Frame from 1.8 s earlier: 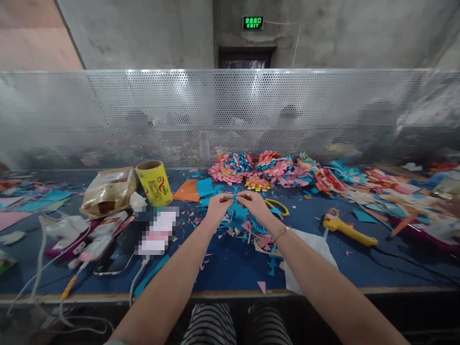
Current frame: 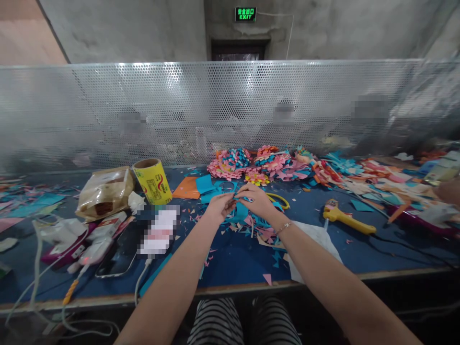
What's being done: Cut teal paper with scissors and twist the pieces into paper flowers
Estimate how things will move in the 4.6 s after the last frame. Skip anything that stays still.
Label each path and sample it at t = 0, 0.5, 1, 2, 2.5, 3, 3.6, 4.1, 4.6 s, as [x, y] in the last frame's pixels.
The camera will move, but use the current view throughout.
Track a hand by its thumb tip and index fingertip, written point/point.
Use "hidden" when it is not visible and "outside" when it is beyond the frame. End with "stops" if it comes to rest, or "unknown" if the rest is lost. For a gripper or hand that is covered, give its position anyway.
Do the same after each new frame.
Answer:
left hand: [236, 192]/[233, 193] [237, 190]/[234, 193] [238, 194]/[235, 192] [238, 196]/[239, 193] [237, 195]/[238, 192] [237, 193]/[242, 189] [240, 195]/[243, 191] [244, 198]/[243, 194] [238, 191]/[237, 192]
right hand: [239, 199]/[233, 200] [238, 197]/[234, 199] [239, 196]/[236, 197] [238, 196]/[238, 199] [237, 197]/[238, 197] [238, 194]/[239, 187] [237, 195]/[242, 189] [238, 197]/[242, 193] [238, 195]/[237, 191]

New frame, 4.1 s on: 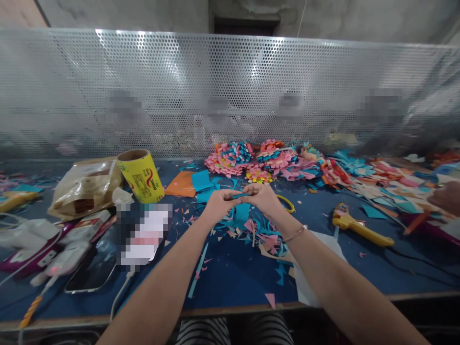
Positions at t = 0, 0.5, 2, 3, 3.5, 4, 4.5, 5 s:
small folded teal paper: [241, 195] [241, 192] [200, 179] stops
teal paper sheet: hidden hidden [211, 196] [219, 196] [227, 188] [232, 192] [232, 197] [226, 185]
scissors with red and yellow handles: [283, 202] [283, 202] [283, 202] [283, 202] [283, 202] [283, 202] [283, 202] [269, 200]
left hand: [246, 201]/[245, 195] [240, 192]/[238, 193] [203, 186]/[204, 185] [216, 203]/[218, 202] [218, 183]/[221, 184] [228, 193]/[224, 186] [228, 190]/[228, 191] [228, 187]/[218, 187]
right hand: [239, 199]/[244, 194] [238, 197]/[237, 191] [232, 212]/[221, 209] [232, 210]/[223, 210] [238, 192]/[236, 185] [245, 188]/[241, 184] [240, 194]/[237, 193] [249, 192]/[250, 194]

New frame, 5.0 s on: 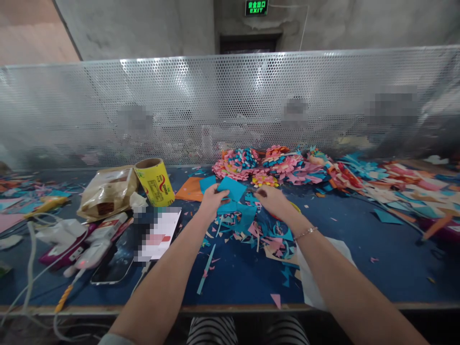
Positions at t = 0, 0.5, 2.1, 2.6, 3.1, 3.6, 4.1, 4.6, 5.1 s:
teal paper sheet: [232, 189] [228, 187] [217, 177] [221, 180] [221, 179] [221, 179] [223, 181] [230, 185] [240, 190]
scissors with red and yellow handles: [270, 202] [265, 202] hidden [252, 195] [252, 194] [254, 197] [258, 193] [268, 197] [281, 203]
left hand: [234, 190]/[225, 191] [227, 188]/[217, 184] [226, 183]/[216, 183] [230, 186]/[215, 189] [230, 186]/[221, 182] [231, 185]/[223, 183] [231, 185]/[222, 184] [233, 191]/[224, 193] [241, 197]/[232, 194]
right hand: [255, 196]/[256, 198] [266, 205]/[269, 200] unknown

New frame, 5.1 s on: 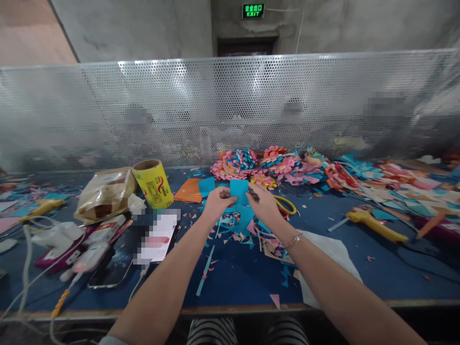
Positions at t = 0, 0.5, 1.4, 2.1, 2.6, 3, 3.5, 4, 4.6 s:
teal paper sheet: [239, 191] [233, 192] [239, 193] [241, 196] [242, 197] [244, 198] [244, 199] [241, 201] [241, 198]
left hand: [240, 198]/[231, 195] [233, 188]/[233, 195] [237, 195]/[239, 192] [239, 196]/[241, 195] [240, 196]/[240, 196] [242, 197]/[243, 195] [240, 198]/[243, 196] [240, 199]/[240, 198] [237, 196]/[239, 195]
right hand: [247, 193]/[243, 183] [241, 203]/[232, 185] [242, 193]/[240, 184] [243, 192]/[244, 192] [246, 191]/[245, 191] [248, 189]/[249, 192] [247, 190]/[249, 197] [243, 195]/[248, 200] [240, 196]/[246, 201]

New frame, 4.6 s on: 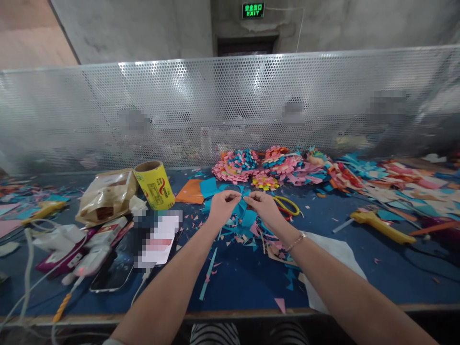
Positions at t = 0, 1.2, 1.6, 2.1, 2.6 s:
scissors with red and yellow handles: [283, 204] [283, 204] [283, 204] [272, 201] [268, 201]
left hand: [240, 198]/[241, 197] [243, 200]/[239, 190] [248, 206]/[245, 202] [239, 199]/[236, 200] [238, 197]/[235, 199]
right hand: [243, 197]/[249, 202] [253, 190]/[256, 189] [252, 191]/[256, 188] [273, 197]/[272, 195] [279, 216]/[276, 218]

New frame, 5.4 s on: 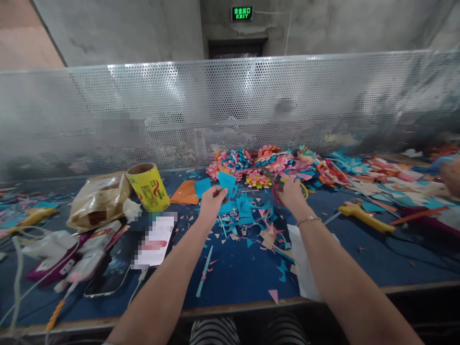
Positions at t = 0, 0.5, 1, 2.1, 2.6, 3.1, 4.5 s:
teal paper sheet: [227, 182] [246, 196] [244, 199] [234, 190] [242, 192] [240, 194] [234, 199]
scissors with red and yellow handles: [279, 188] [253, 177] [239, 180] [270, 175] [259, 184] [257, 185] [250, 188]
left hand: [230, 189]/[225, 195] [247, 202]/[240, 206] [239, 205]/[237, 209] [236, 195]/[230, 197] [244, 196]/[238, 202] [242, 197]/[234, 200] [230, 192]/[227, 196]
right hand: [274, 189]/[279, 182] [254, 193]/[260, 176] [247, 197]/[246, 179] [260, 178]/[268, 176] [243, 195]/[256, 185] [242, 198]/[254, 187] [237, 205]/[246, 191]

